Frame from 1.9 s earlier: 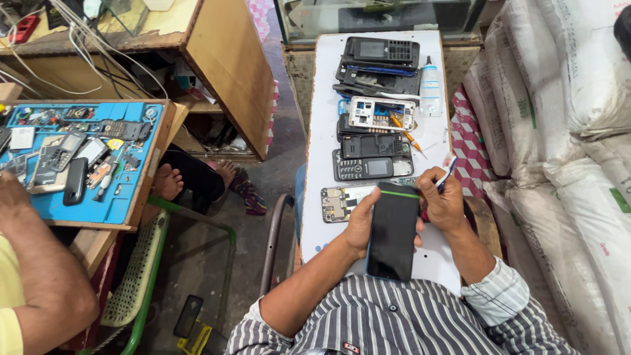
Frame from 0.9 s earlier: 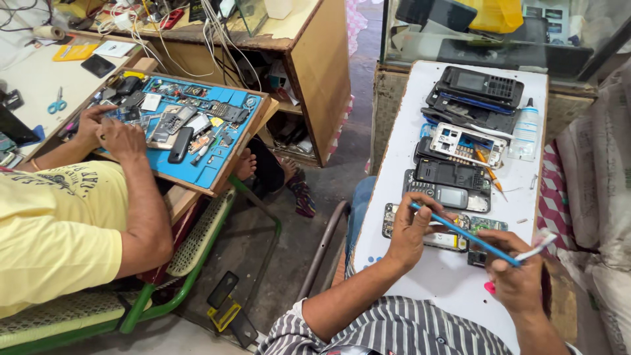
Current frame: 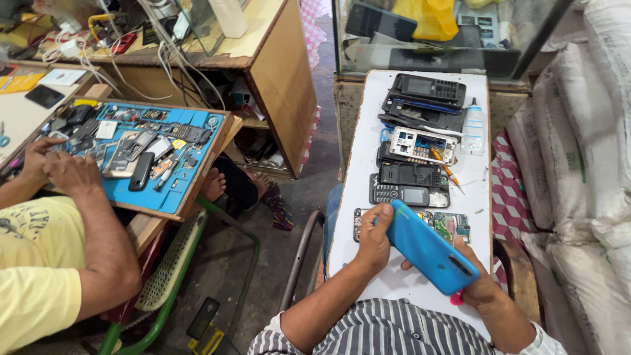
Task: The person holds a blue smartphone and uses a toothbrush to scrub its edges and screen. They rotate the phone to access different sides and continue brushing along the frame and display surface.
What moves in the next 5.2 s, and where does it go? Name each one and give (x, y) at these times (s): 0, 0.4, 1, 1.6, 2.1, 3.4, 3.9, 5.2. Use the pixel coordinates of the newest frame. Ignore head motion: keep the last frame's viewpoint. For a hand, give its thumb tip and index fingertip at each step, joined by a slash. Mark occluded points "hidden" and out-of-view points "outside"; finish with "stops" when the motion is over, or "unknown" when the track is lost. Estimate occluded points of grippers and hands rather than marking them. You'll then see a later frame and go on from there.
blue smartphone with green band: (431, 248) (422, 262) (423, 262) (433, 260) stops
toothbrush with pink-tipped handle: (456, 297) hidden hidden (450, 317) stops
left hand: (389, 210)/(397, 222) (402, 215)/(413, 215) (405, 213)/(408, 217) (398, 209)/(417, 212) (401, 207)/(422, 208) (403, 208)/(419, 210) (402, 209)/(410, 211) (403, 207)/(408, 209)
right hand: (464, 241)/(419, 241) (435, 260)/(407, 272) (437, 257)/(406, 263) (453, 253)/(408, 251) (455, 250)/(412, 249) (457, 250)/(416, 245) (457, 249)/(413, 248) (455, 247)/(410, 247)

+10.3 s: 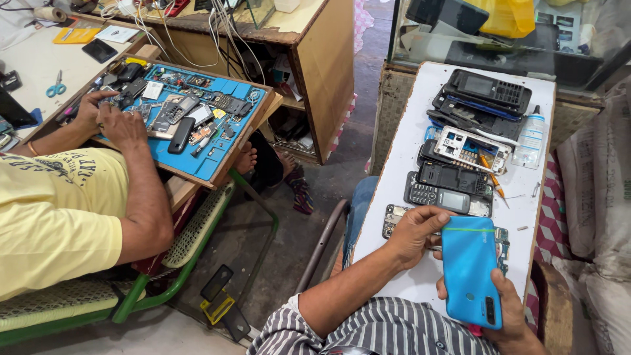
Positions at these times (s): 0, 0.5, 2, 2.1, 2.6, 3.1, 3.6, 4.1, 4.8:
left hand: (445, 216)/(453, 219) (443, 216)/(446, 217) (445, 218)/(448, 219) (445, 218)/(447, 218) (445, 220)/(443, 219) (445, 219)/(437, 214) (445, 218)/(446, 213) (445, 218)/(436, 213) (447, 219)/(442, 213)

